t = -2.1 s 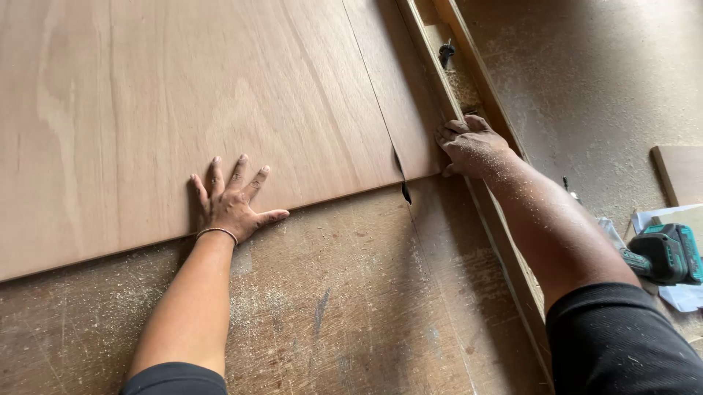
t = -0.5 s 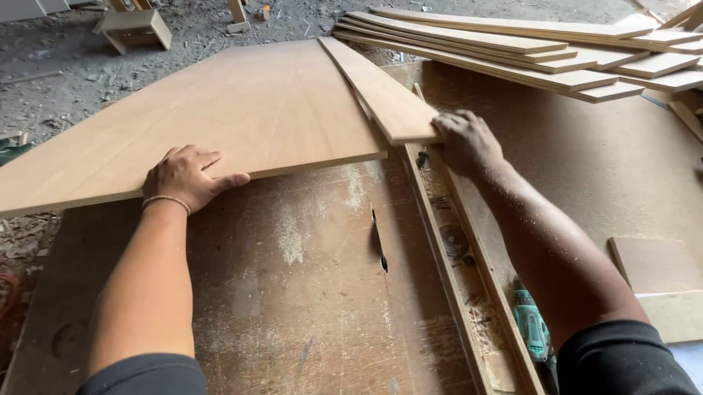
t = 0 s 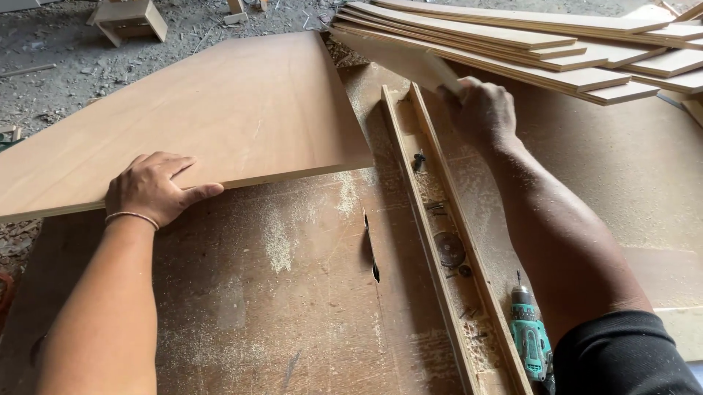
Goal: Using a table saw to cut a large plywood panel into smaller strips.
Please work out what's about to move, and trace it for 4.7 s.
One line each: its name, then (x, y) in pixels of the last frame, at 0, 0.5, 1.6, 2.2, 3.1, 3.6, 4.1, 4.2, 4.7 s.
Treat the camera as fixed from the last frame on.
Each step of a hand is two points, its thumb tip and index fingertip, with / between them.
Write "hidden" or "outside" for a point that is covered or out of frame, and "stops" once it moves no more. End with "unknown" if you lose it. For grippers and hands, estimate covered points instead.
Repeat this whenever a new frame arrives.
large plywood panel: (209, 115) (209, 118) (239, 107) (224, 113) (204, 120) (131, 120) (139, 136) (125, 141) (148, 153)
long plywood strip: (395, 57) (418, 61) (422, 69) (522, 38) (414, 22) stops
left hand: (226, 198)/(192, 166) (223, 197)/(191, 168) (213, 197)/(177, 170) (214, 200)/(182, 166) (214, 190)/(174, 161) (180, 163)/(162, 171) outside outside (12, 229)/(6, 230)
right hand: (441, 87)/(457, 91) (478, 118)/(478, 132) (449, 127)/(443, 138) (599, 55)/(600, 54) (466, 180)/(477, 148) (273, 143)/(310, 120) (297, 141)/(352, 141) (300, 141)/(351, 147) (302, 188)/(360, 198)

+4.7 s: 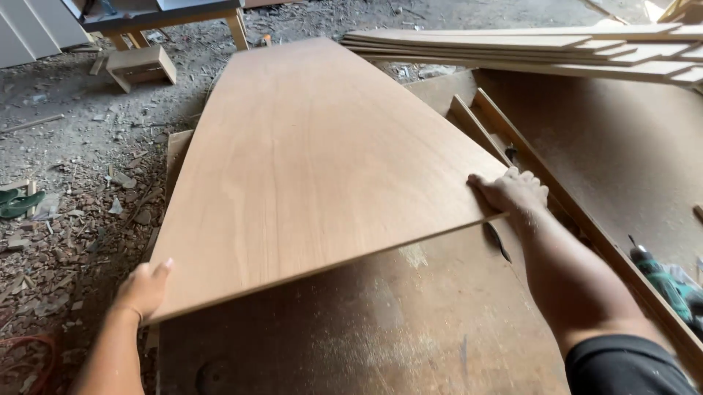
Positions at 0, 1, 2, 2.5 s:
large plywood panel: (313, 165) outside outside outside
left hand: (168, 258)/(149, 263) outside unknown
right hand: (469, 177)/(513, 181) outside outside unknown

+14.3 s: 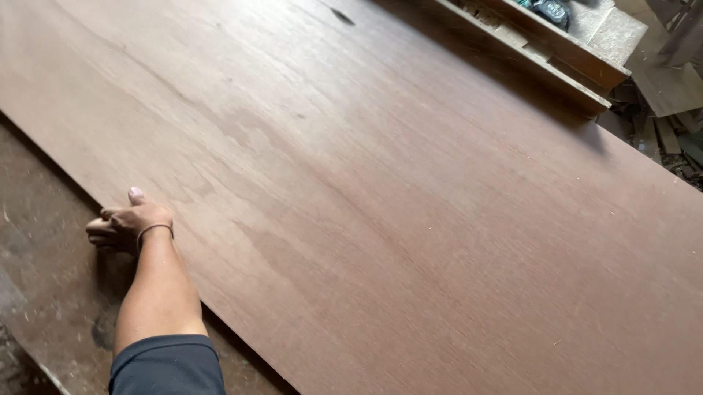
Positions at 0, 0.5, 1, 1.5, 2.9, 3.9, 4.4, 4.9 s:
large plywood panel: (341, 187) (373, 180) (442, 259) outside (316, 214) (307, 160) (309, 157) (316, 139)
left hand: (136, 187)/(104, 216) (183, 215)/(133, 198) outside outside (227, 331)/(197, 335) (210, 277)/(179, 285) (525, 297)/(450, 266) (509, 254)/(448, 245)

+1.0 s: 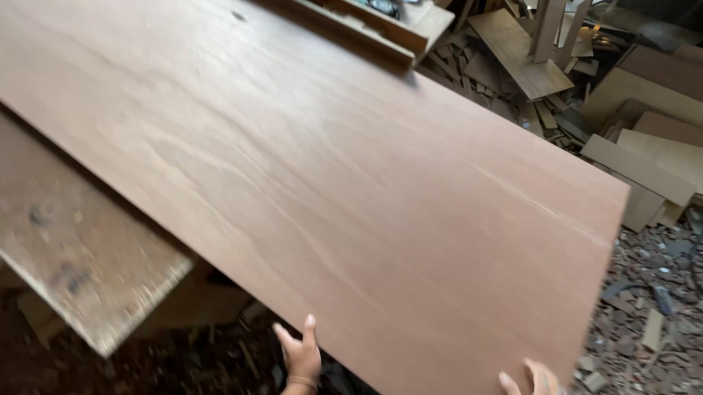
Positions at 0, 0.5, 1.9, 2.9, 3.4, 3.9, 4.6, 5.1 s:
large plywood panel: (319, 165) (404, 244) (235, 136) (232, 108) (235, 110) (238, 98) (197, 83) (167, 61)
left hand: (312, 319)/(272, 329) (390, 379)/outside (183, 219)/(163, 222) (173, 189)/(153, 195) (368, 181)/(327, 171) (358, 157)/(321, 156) (288, 119)/(255, 118) (246, 96)/(215, 97)

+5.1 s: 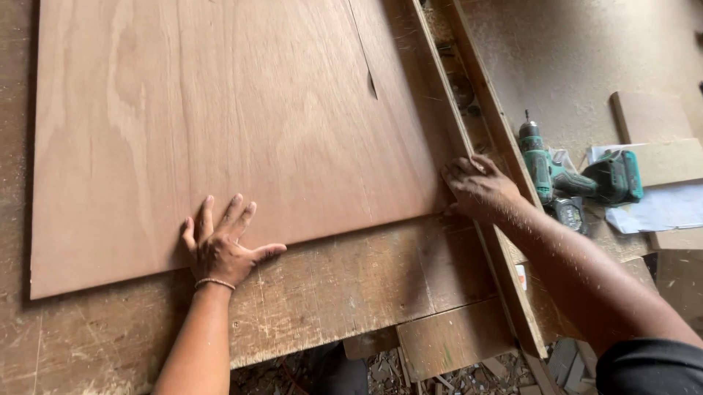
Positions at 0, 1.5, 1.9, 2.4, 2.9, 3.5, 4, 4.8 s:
large plywood panel: (220, 121) (206, 76) (212, 53) outside outside outside outside outside
long plywood strip: hidden (387, 44) (389, 23) outside outside outside outside outside
left hand: (284, 252)/(251, 209) (276, 143)/(239, 108) (278, 132)/(242, 94) (265, 99)/(224, 56) outside outside outside outside
right hand: (449, 210)/(443, 169) (417, 108)/(410, 65) (417, 95)/(415, 51) (429, 40)/outside outside outside outside outside

